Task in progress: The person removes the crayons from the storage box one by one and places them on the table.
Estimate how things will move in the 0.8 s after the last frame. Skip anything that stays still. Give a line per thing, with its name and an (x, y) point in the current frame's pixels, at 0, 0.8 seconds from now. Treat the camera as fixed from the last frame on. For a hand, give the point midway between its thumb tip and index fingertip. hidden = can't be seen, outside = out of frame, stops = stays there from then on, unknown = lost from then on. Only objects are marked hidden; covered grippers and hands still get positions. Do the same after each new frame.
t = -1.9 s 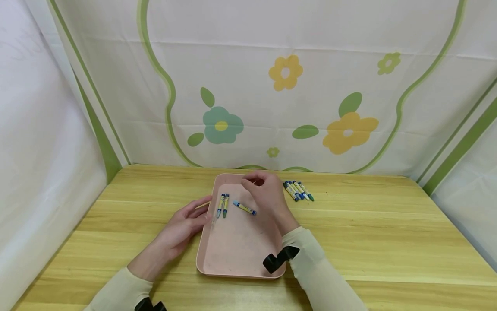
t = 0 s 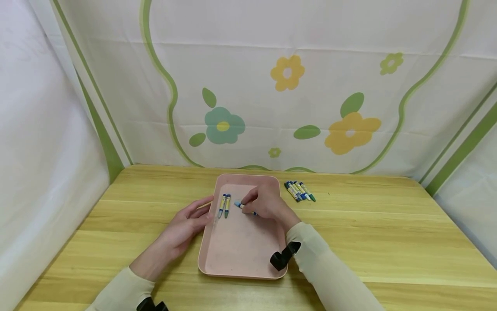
light blue crayon: (246, 208) (246, 197)
right hand: (241, 209) (242, 196)

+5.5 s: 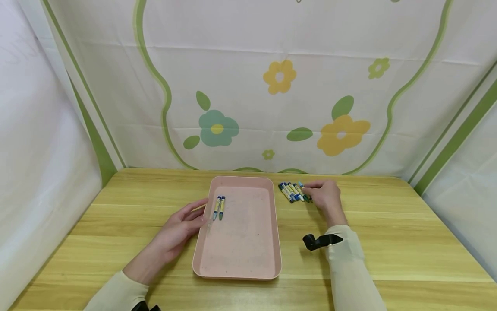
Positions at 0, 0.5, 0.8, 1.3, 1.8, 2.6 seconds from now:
right hand: (304, 188) (305, 190) (305, 191) (305, 190) (304, 179) (300, 168)

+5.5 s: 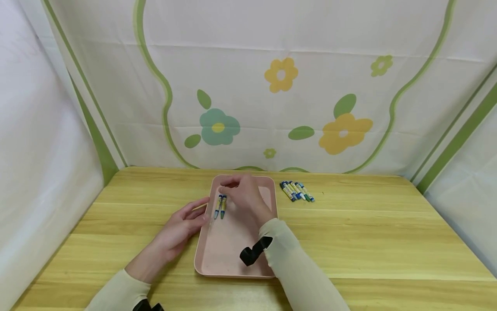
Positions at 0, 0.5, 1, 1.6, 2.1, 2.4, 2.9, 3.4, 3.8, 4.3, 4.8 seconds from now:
olive green crayon: (224, 206) (224, 206) (222, 206) (223, 206) (224, 206) (225, 205) (225, 206) (229, 202) (228, 194) (227, 189) (227, 187)
right hand: (218, 186) (220, 195) (218, 198) (217, 202) (217, 203) (220, 202) (219, 204) (224, 202) (221, 191) (221, 186) (220, 184)

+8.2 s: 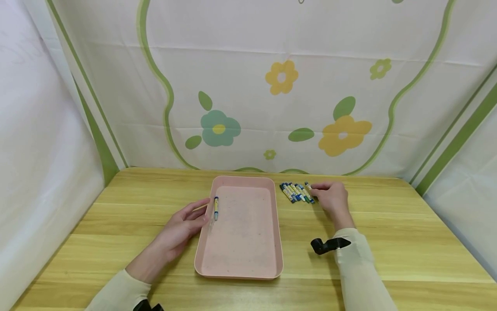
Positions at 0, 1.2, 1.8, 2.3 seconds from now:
right hand: (312, 188) (311, 179) (310, 176) (303, 174)

